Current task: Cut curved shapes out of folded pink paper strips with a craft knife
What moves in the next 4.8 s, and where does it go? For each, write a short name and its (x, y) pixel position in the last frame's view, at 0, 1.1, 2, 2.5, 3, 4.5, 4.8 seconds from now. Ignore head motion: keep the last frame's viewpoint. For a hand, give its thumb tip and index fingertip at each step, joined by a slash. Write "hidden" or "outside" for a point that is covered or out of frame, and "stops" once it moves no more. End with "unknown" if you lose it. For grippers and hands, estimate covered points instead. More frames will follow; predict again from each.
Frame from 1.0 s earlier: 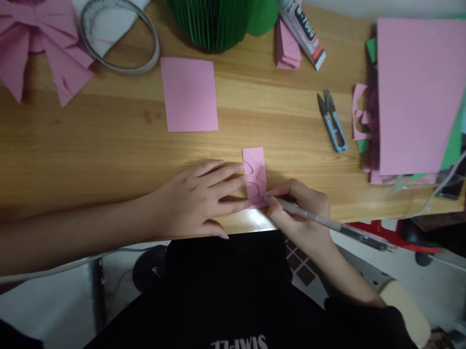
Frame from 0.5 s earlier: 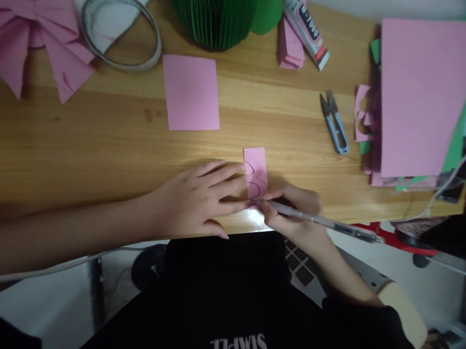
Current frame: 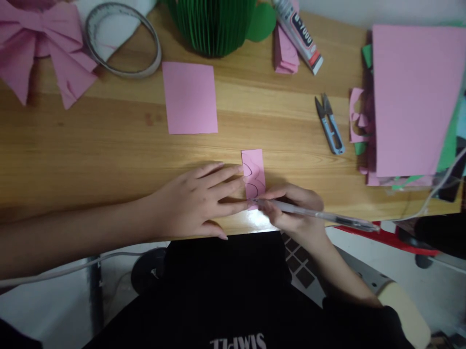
clear gel pen: (315, 214) (332, 200) (318, 201) (326, 211) (329, 216) (328, 224) (328, 223)
left hand: (230, 237)/(252, 203) (235, 241)/(245, 207) (238, 240)/(245, 208) (239, 239)/(245, 209) (243, 237)/(247, 207) (238, 235)/(251, 203) (237, 236)/(251, 202)
right hand: (263, 202)/(262, 203) (286, 175)/(276, 178) (275, 182)/(268, 189) (280, 185)/(273, 192) (283, 190)/(277, 197) (281, 195)/(277, 200) (281, 197)/(277, 201)

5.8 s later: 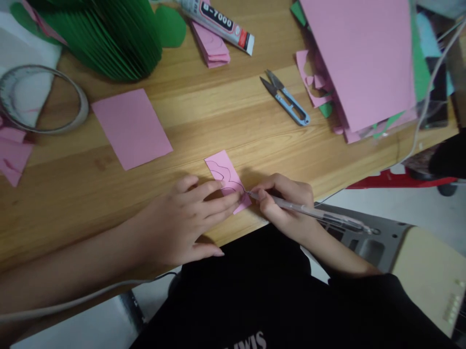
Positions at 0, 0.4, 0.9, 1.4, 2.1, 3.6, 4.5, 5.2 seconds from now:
clear gel pen: (312, 211) (310, 211) (311, 216) (310, 224) (295, 228) (310, 212) (310, 208) (310, 202)
left hand: (228, 249)/(240, 206) (226, 246)/(241, 205) (227, 243)/(240, 206) (227, 244)/(236, 207) (225, 242)/(233, 208) (225, 241)/(238, 207) (224, 240)/(246, 205) (218, 229)/(223, 205)
right hand: (258, 192)/(255, 199) (257, 191)/(257, 198) (258, 197)/(254, 203) (256, 205)/(252, 212) (247, 214)/(242, 218) (256, 198)/(256, 205) (260, 192)/(259, 202) (277, 184)/(266, 175)

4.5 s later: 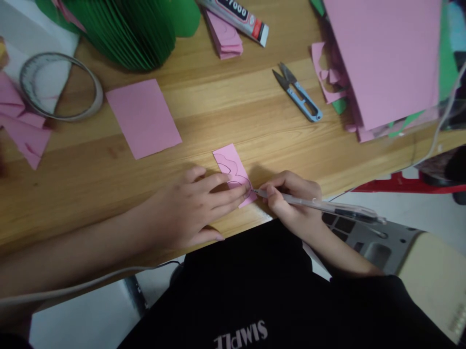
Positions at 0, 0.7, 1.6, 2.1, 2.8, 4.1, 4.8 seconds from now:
clear gel pen: (317, 205) (318, 198) (247, 161) (254, 169) (237, 178) (230, 151) outside
folded pink paper strip: (234, 174) (229, 173) (224, 176) (226, 179) (224, 177) (225, 182) (230, 38)
pink 3-shaped paper template: (235, 174) (229, 175) (229, 175) (229, 175) (226, 176) (274, 149) (274, 149)
left hand: (228, 233)/(251, 199) (223, 221)/(229, 198) (232, 199)/(205, 157) (232, 203)/(210, 171) (228, 201)/(215, 174) (230, 201)/(209, 164) (218, 148)/(217, 126)
right hand: (267, 186)/(265, 197) (285, 179)/(274, 170) (225, 166)/(223, 147) (243, 165)/(249, 146) (227, 174)/(230, 156) (220, 153)/(213, 131) outside

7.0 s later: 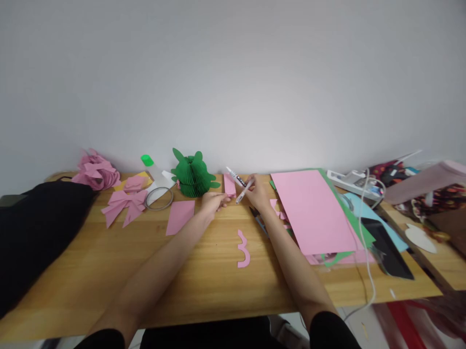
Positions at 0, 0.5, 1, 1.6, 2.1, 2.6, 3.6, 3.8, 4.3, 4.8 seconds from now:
clear gel pen: (245, 191) (236, 189) (247, 220) (267, 241) (245, 239) (226, 238) (223, 251) stops
pink paper square: (180, 216) (180, 216) (181, 215) (183, 213) (209, 234) (196, 236) (194, 231) (187, 227) (177, 233) (182, 249)
right hand: (242, 188)/(247, 183) (235, 189)/(239, 183) (243, 213)/(248, 208) (249, 229)/(253, 230) unknown

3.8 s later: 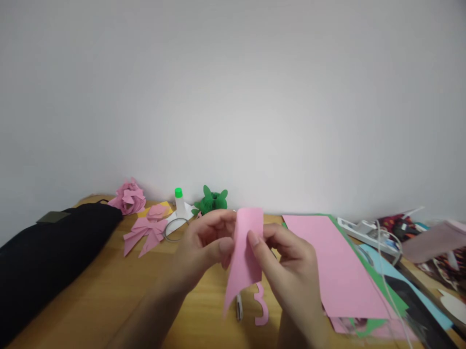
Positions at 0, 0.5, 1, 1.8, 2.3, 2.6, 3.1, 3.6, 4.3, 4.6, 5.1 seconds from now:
pink paper square: (245, 254) (242, 261) (252, 276) (246, 272) stops
left hand: (235, 241)/(246, 228) (238, 234)/(232, 249) (240, 236)/(234, 266) (237, 233)/(234, 260) (232, 231)/(224, 258) (233, 229)/(224, 259) (233, 229)/(228, 257) (233, 228)/(225, 257) (231, 225)/(227, 246) (231, 226)/(229, 245) (230, 227)/(231, 243)
right hand: (251, 232)/(248, 251) (249, 235)/(245, 229) (251, 235)/(250, 240) (252, 237)/(250, 243) (248, 230)/(246, 238) (249, 231)/(247, 237) stops

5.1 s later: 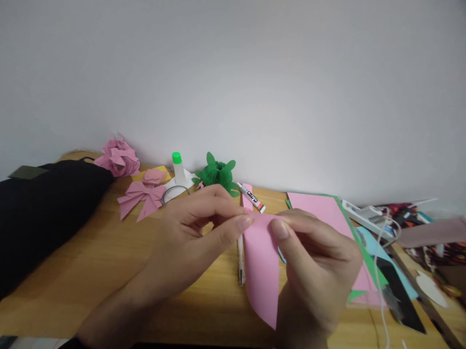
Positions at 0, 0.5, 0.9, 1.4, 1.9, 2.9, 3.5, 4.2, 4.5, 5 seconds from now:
pink paper square: (262, 268) (263, 268) (266, 251) (247, 246) (241, 243) (246, 235) (253, 224) (278, 265) (285, 284) outside
left hand: (248, 216)/(249, 240) (248, 214)/(254, 227) (269, 224)/(271, 229) (253, 213)/(250, 233) (258, 214)/(254, 231) unknown
right hand: (271, 224)/(271, 229) (270, 223)/(270, 233) (281, 219)/(280, 225) (272, 219)/(272, 230) (267, 217)/(267, 226) (277, 211)/(276, 219) (282, 219)/(282, 226) (288, 256)/(278, 267) (347, 269)/(357, 293) (311, 314)/(309, 338)

